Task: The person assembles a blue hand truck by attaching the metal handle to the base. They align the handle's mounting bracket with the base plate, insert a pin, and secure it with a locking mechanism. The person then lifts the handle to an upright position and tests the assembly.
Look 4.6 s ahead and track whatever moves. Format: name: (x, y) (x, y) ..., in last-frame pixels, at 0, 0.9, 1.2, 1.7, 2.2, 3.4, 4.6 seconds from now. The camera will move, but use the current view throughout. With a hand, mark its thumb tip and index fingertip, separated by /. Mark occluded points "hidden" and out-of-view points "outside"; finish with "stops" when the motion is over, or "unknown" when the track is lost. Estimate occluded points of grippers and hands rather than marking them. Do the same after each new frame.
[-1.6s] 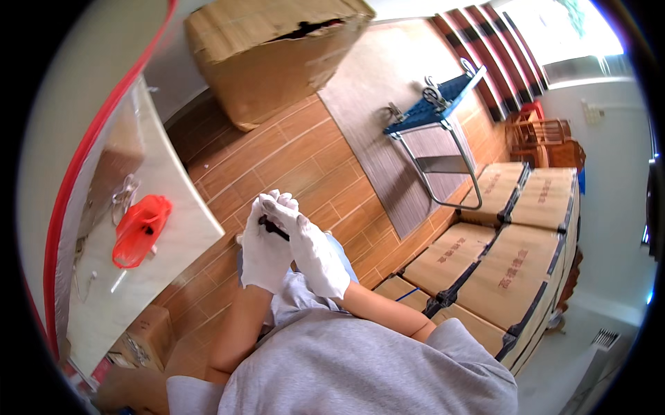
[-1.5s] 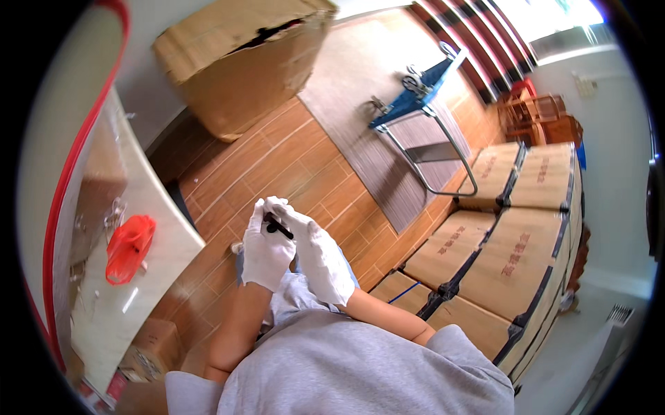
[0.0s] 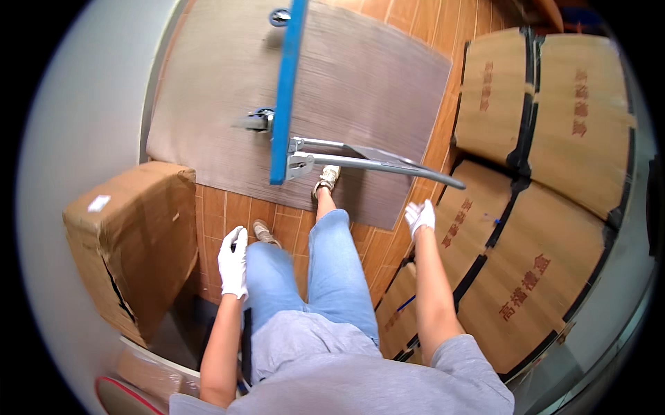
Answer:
blue hand truck with metal handle: (289, 83) (268, 101) (272, 97) (267, 85) (240, 91) (309, 21) (316, 28)
left hand: (243, 234)/(242, 230) (279, 169)/(271, 172) (277, 169)/(268, 173) (235, 180)/(236, 186) (243, 179)/(245, 179) (258, 170)/(260, 173) (467, 105)/(454, 108)
right hand: (428, 199)/(417, 201) (434, 177)/(427, 178) (458, 177)/(453, 178) (479, 156)/(476, 170) (427, 93)/(423, 151) (471, 92)/(459, 92) outside

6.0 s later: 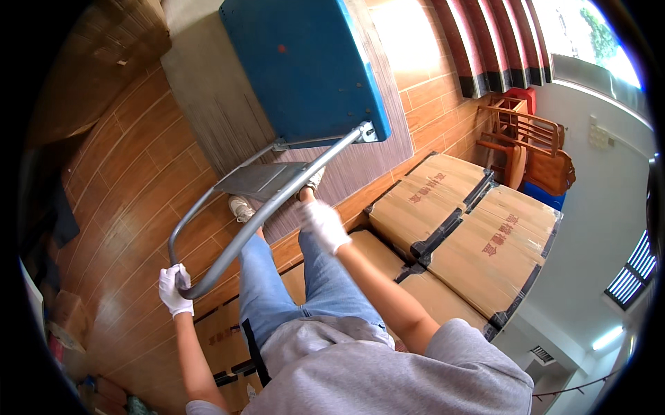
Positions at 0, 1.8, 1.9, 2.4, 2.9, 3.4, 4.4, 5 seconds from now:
blue hand truck with metal handle: (301, 73) (280, 110) (280, 110) (280, 110) (266, 109) (263, 127) (294, 122) (292, 124)
small black pin: hidden (331, 210) (333, 203) (341, 155) (324, 158) (311, 164) hidden hidden
left hand: (182, 268)/(179, 271) (330, 206)/(316, 194) (334, 202)/(323, 195) (285, 183)/(288, 187) (262, 194)/(276, 205) (257, 194)/(267, 204) (283, 184)/(284, 184) (284, 188)/(286, 191)
right hand: (304, 215)/(304, 212) (336, 214)/(330, 205) (341, 211)/(334, 205) (349, 158)/(348, 155) (330, 159)/(329, 157) (317, 164)/(316, 162) (330, 165)/(332, 164) (329, 159)/(330, 165)

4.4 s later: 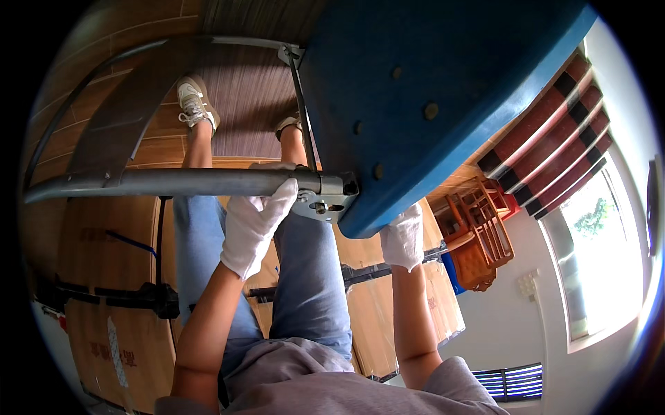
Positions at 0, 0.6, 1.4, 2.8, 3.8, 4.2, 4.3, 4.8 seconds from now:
blue hand truck with metal handle: (416, 104) (416, 110) (562, 258) (562, 258) (483, 7) (460, 18) (466, 20) (469, 27)
left hand: (293, 184)/(290, 177) (284, 181)/(281, 178) (429, 379)/(410, 377) (293, 260)/(305, 229) (309, 197)/(305, 176) (306, 194)/(299, 171) (306, 195)/(305, 171) (294, 190)/(305, 166)
right hand: (379, 199)/(378, 193) (389, 196)/(379, 202) (432, 375)/(462, 297) (394, 221)/(384, 188) (358, 171)/(355, 153) (361, 165)/(360, 149) (360, 167)/(361, 148) (365, 152)/(370, 142)

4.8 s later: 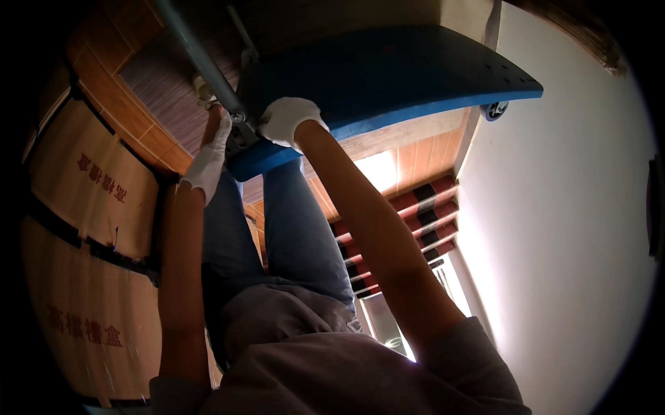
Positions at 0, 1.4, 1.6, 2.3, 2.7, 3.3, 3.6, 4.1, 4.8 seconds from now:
left hand: (215, 123)/(220, 122) (222, 138)/(217, 118) (225, 133)/(218, 122) (225, 126)/(215, 131) (214, 143)/(207, 128) (205, 137)/(213, 136) (210, 125)/(206, 135) (210, 147)/(203, 126) (253, 174)/(264, 172)

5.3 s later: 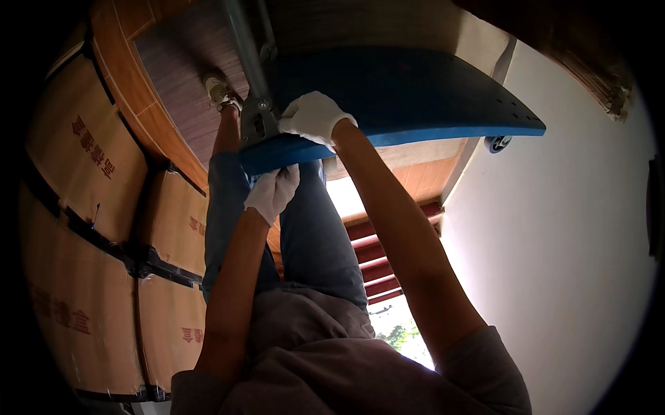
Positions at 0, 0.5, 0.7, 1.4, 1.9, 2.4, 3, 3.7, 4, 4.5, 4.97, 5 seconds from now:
blue hand truck with metal handle: (374, 95) (376, 94) (376, 91) (384, 94) (389, 92) (389, 91) (387, 92) (387, 93) (385, 96) (394, 102) (402, 103) (403, 103)
right hand: (284, 128)/(288, 123) (287, 129)/(290, 123) (287, 128)/(290, 121) (286, 130)/(286, 125) (285, 132)/(285, 122) (282, 131)/(285, 121) (284, 131)/(286, 121) (290, 125)/(283, 124) (298, 139)/(288, 132) (289, 123)/(287, 124) (281, 126)/(281, 126) (281, 127)/(281, 127)

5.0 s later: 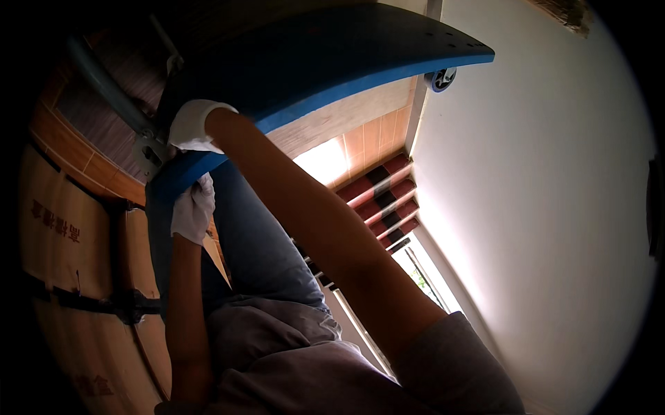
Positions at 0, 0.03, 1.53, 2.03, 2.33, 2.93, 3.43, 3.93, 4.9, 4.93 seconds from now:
left hand: (198, 176)/(202, 176) (199, 177)/(203, 177) (198, 175)/(205, 174) (197, 175)/(205, 174) (190, 175)/(196, 171) (193, 177)/(204, 170) (201, 181)/(192, 181) (195, 177)/(171, 164) stops
right hand: (191, 139)/(193, 139) (190, 141)/(192, 140) (178, 146)/(186, 141) (187, 141)/(186, 138) (181, 140)/(182, 137) (175, 139)/(178, 135) (172, 138)/(174, 132) (171, 142)/(170, 133) (175, 142)/(175, 136) (174, 142)/(175, 137)

